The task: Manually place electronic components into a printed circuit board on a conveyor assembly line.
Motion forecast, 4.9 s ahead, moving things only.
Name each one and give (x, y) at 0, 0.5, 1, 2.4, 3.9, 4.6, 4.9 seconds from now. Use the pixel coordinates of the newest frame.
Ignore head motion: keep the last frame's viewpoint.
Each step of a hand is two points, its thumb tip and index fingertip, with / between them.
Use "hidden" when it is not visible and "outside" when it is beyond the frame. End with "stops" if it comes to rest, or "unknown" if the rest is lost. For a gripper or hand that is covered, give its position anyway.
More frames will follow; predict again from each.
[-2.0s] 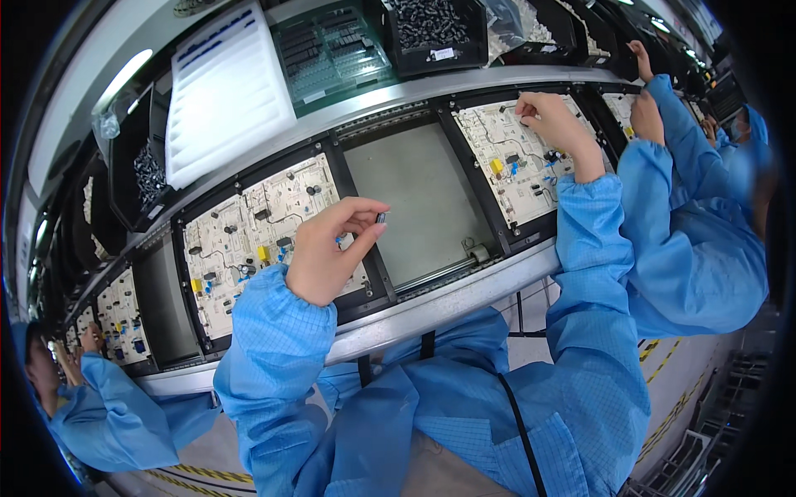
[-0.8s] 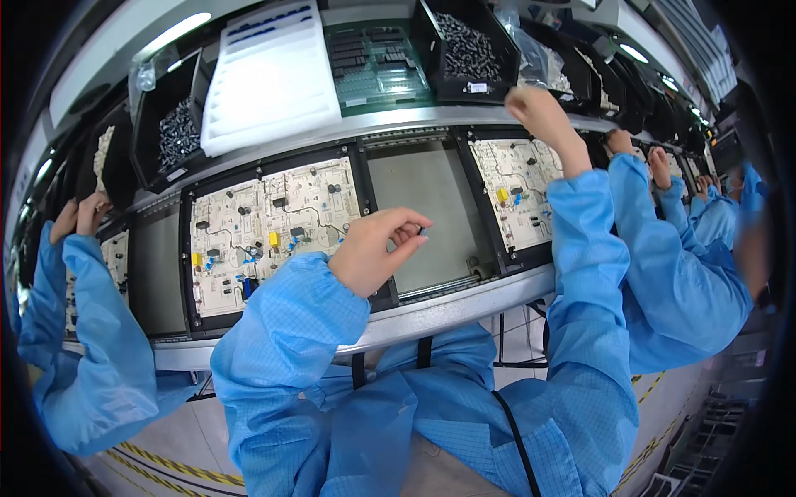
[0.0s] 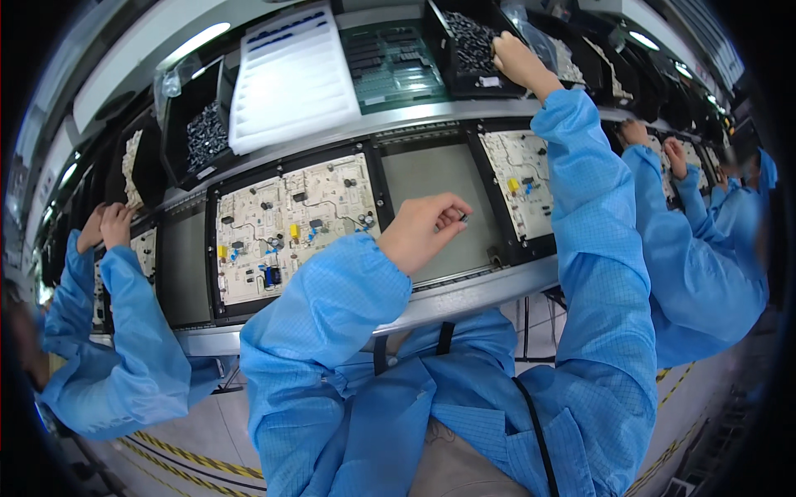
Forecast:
small dark cylindrical capacitor: (463, 216) (549, 219) (558, 211) hidden hidden hidden hidden
small black capacitor: hidden (582, 147) (593, 193) (573, 143) hidden hidden hidden
left hand: (463, 227)/(467, 211) (541, 226)/(542, 215) (548, 217)/(546, 210) (552, 213)/(551, 211) (302, 37)/(288, 34) (302, 32)/(299, 27) (300, 30)/(299, 26)
right hand: (498, 56)/(501, 50) (586, 156)/(585, 147) (600, 200)/(598, 193) (579, 143)/(575, 137) (376, 79)/(384, 78) (375, 80)/(382, 78) (397, 69)/(403, 67)

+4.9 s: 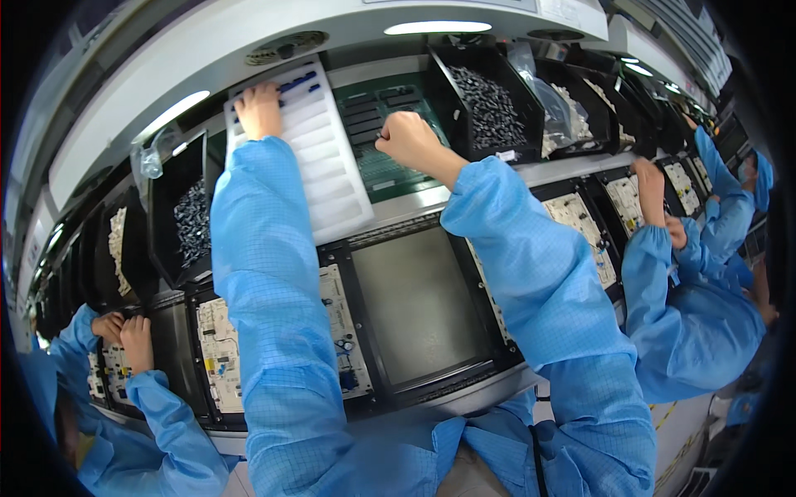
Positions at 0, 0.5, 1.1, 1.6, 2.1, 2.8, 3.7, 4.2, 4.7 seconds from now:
blue and black transformer: hidden (261, 82) (361, 216) (465, 267) (480, 280) (485, 271) (466, 280) (519, 302) (513, 266)
flat black rectangular chip: (379, 137) (506, 238) (483, 244) stops
left hand: (273, 95)/(271, 89) (264, 82)/(260, 77) (371, 223)/(382, 206) (491, 294)/(484, 264) (502, 309)/(498, 276) (496, 302)/(493, 273) (501, 291)/(501, 282) (546, 319)/(548, 293) (550, 284)/(537, 266)
right hand: (381, 146)/(388, 141) (515, 244)/(515, 234) (484, 244)/(482, 234) (493, 214)/(491, 199) (476, 123)/(473, 108) (488, 120)/(486, 116) (556, 166)/(553, 159) (556, 174)/(556, 172) (561, 173)/(560, 170)

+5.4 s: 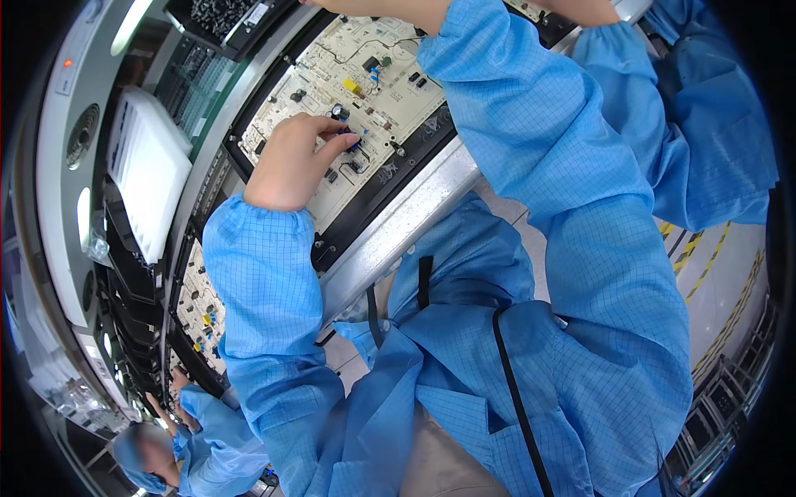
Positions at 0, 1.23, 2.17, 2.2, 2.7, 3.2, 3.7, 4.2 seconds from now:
blue and black transformer: (346, 133) (358, 144) stops
left hand: (351, 139)/(339, 130) (358, 151)/(335, 129) (198, 155)/(200, 150) (197, 156)/(200, 150) (193, 154)/(191, 147) (156, 187)/(150, 180) (142, 229)/(139, 227) (165, 212)/(163, 216)
right hand: outside (313, 16)/(302, 24) (391, 135)/(357, 128) (391, 135)/(357, 128) (396, 139)/(356, 121) outside outside outside

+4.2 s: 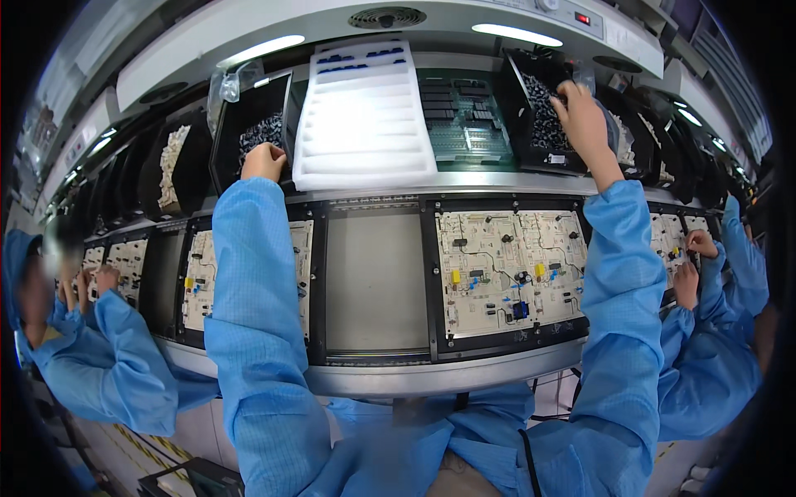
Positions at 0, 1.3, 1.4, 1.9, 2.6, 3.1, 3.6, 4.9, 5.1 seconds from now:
flat black rectangular chip: hidden hidden (494, 108) (542, 230) (537, 239) stops
small dark cylindrical capacitor: hidden (383, 192) (395, 188) (424, 222) (439, 234) (452, 236) (521, 288) (551, 293) (548, 293)
small black capacitor: hidden hidden hidden hidden hidden hidden (569, 134) (601, 196) (602, 199)
left hand: (284, 155)/(277, 154) (389, 198)/(390, 182) (396, 197)/(399, 179) (428, 229)/(427, 215) (441, 242)/(440, 227) (454, 246)/(455, 229) (523, 298)/(528, 282) (552, 301)/(554, 291) (550, 301)/(553, 290)
right hand: (553, 103)/(556, 97) (494, 100)/(489, 93) (500, 110)/(496, 101) (546, 231)/(542, 222) (540, 241)/(534, 231) (562, 133)/(559, 126) (572, 133)/(577, 130) (599, 200)/(605, 198) (602, 203)/(607, 201)

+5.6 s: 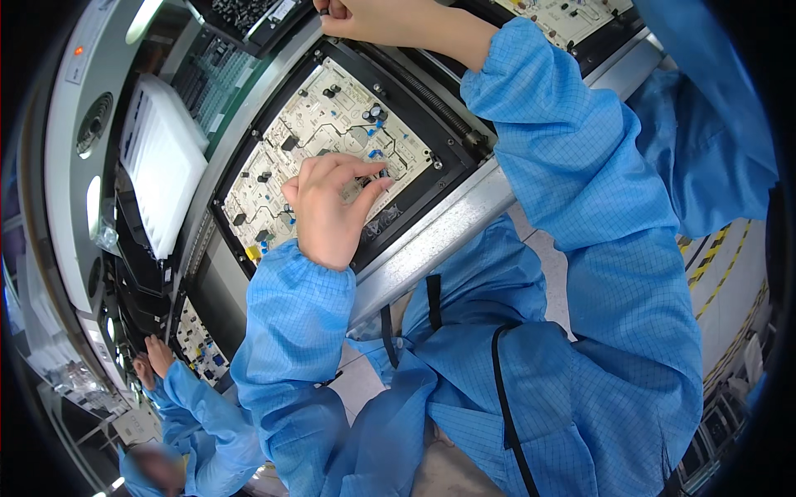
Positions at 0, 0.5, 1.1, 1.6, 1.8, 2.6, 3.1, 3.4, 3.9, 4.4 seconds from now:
blue and black transformer: hidden hidden hidden hidden hidden (177, 133) (231, 177) (247, 182) (368, 178) (381, 155)
small dark cylindrical capacitor: (383, 174) hidden hidden hidden hidden hidden (357, 201) stops
small black capacitor: (323, 12) hidden hidden hidden hidden hidden (355, 12) (357, 13) (335, 33) (327, 32)
left hand: (385, 185)/(377, 171) (399, 185)/(394, 172) (151, 120)/(152, 125) (154, 128)/(151, 130) (150, 128)/(147, 134) (184, 149)/(163, 124) (248, 192)/(223, 161) (263, 197)/(239, 162) (377, 197)/(355, 162) (382, 168)/(367, 150)
right hand: (328, 15)/(335, 4) (347, 19)/(345, 4) (363, 15)/(354, 6) (332, 39)/(328, 27) (331, 37)/(328, 24) (366, 16)/(356, 6) (363, 15)/(356, 9) (364, 17)/(359, 10) (343, 34)/(333, 25) (339, 30)/(336, 21)

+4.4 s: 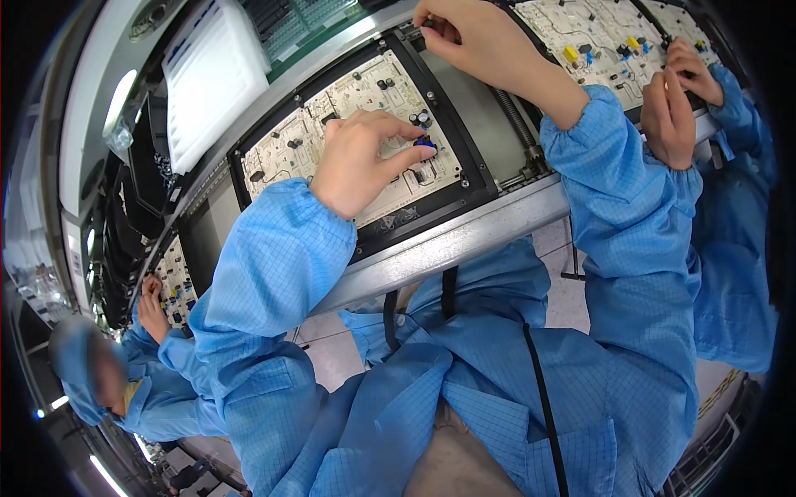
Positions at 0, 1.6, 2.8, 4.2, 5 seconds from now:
blue and black transformer: (425, 145) (455, 150) (444, 161) stops
left hand: (424, 157)/(414, 137) (197, 179)/(202, 167) (209, 190)/(213, 183) (192, 131)/(187, 134) (198, 130)/(196, 131)
right hand: (433, 27)/(432, 18) (470, 157)/(444, 134) (463, 169)/(433, 148) (419, 54)/(418, 51) (430, 66)/(412, 59)

